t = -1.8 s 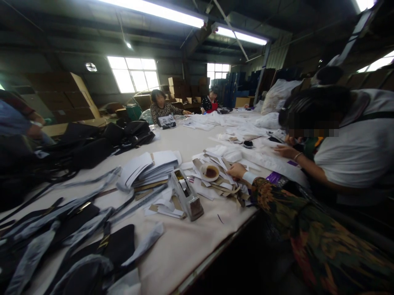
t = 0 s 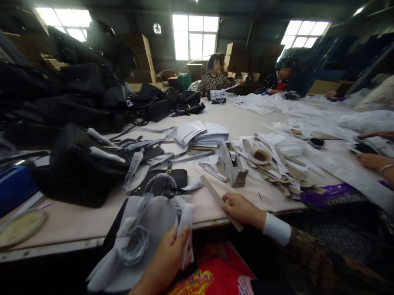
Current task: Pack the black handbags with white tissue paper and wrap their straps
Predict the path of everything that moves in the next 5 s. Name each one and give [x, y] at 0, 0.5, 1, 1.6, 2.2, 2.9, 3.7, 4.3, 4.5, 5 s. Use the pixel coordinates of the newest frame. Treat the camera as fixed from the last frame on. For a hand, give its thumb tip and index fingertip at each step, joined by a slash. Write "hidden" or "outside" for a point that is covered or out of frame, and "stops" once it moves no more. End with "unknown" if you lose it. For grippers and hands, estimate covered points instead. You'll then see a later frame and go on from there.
black handbag with white-wrapped straps: [142, 239] [131, 248] [134, 250] [142, 245] [136, 248] [125, 263] [125, 265] [128, 253] [127, 255] [123, 257]
white and brown paper strip: [220, 202] [217, 197] [223, 218] [200, 226] [189, 226] [159, 229] [162, 240] [185, 243] [186, 244] [184, 251]
left hand: [190, 225]/[190, 240] [183, 230]/[184, 243] [182, 231]/[184, 243] [170, 231]/[179, 239] [174, 238]/[181, 247] [167, 241]/[178, 243] [168, 248]/[183, 263] [172, 232]/[182, 246] [168, 235]/[180, 245] [159, 237]/[176, 249]
right hand: [222, 206]/[222, 204] [208, 192]/[205, 188] [208, 199]/[205, 201] [199, 235]/[203, 241] [189, 225]/[198, 231] [171, 229]/[187, 235] [174, 245]/[193, 246] [179, 229]/[158, 226] [170, 238]/[156, 235] [171, 240]/[154, 226]

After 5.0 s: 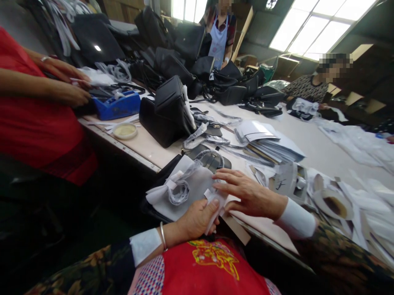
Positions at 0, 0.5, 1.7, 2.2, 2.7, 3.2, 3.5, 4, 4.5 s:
white and brown paper strip: [233, 225] [231, 220] [211, 203] [210, 205] [208, 203] [209, 202] [209, 204] [210, 207] [211, 210]
left hand: [219, 199]/[219, 216] [219, 199]/[218, 217] [220, 207]/[217, 222] [218, 210]/[214, 226] [221, 206]/[216, 224] [221, 208]/[216, 223] [219, 206]/[215, 225] [224, 215]/[217, 228] [226, 220]/[217, 222]
right hand: [224, 208]/[214, 188] [231, 218]/[224, 219] [213, 207]/[216, 212] [212, 200]/[209, 208] [211, 197]/[210, 202] [206, 199]/[209, 203] [211, 201]/[212, 205] [209, 209]/[212, 211] [213, 218]/[214, 214]

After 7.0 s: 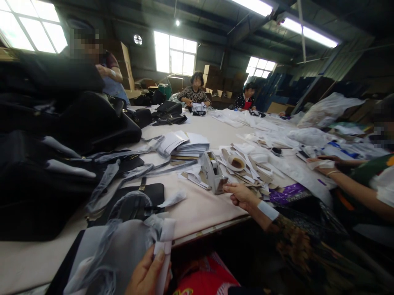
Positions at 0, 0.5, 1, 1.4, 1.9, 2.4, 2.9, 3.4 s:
black handbag with white-wrapped straps: hidden [113, 261] [115, 258] [114, 258] [114, 258] [110, 272] [109, 284] [109, 281]
piece of clear tape: hidden hidden hidden hidden [225, 188] [216, 199] hidden hidden
right hand: [223, 189]/[225, 187] [228, 194]/[229, 191] [227, 186]/[228, 185] [226, 185]/[227, 185] [224, 187]/[227, 189] [218, 195]/[220, 199] [161, 256]/[169, 266] [163, 251]/[175, 258]

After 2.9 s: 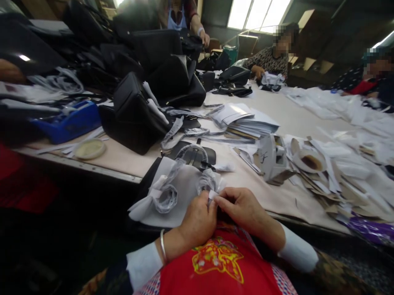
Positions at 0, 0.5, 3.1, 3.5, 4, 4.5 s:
black handbag with white-wrapped straps: [174, 195] [172, 194] [187, 187] [182, 193] [183, 196] [183, 197]
left hand: [213, 200]/[214, 203] [210, 201]/[211, 202] [216, 191]/[213, 201] [212, 191]/[213, 201] [211, 192]/[215, 200] [211, 200]/[207, 196]
right hand: [214, 199]/[218, 209] [213, 197]/[221, 207] [231, 191]/[225, 192] [225, 198]/[216, 195] [218, 200]/[212, 199] [224, 200]/[220, 204]

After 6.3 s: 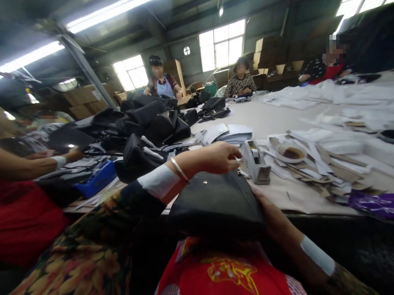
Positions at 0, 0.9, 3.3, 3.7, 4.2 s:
black handbag with white-wrapped straps: [215, 203] [209, 201] [216, 206] [208, 205] [206, 205]
left hand: [237, 165]/[243, 163] [184, 178]/[185, 186] [193, 188]/[189, 187] [191, 188]/[185, 189] [185, 188]/[186, 180]
right hand: [252, 188]/[239, 185] [228, 191]/[237, 189] [225, 156]/[228, 159] [223, 190]/[231, 177] [231, 210]/[232, 193]

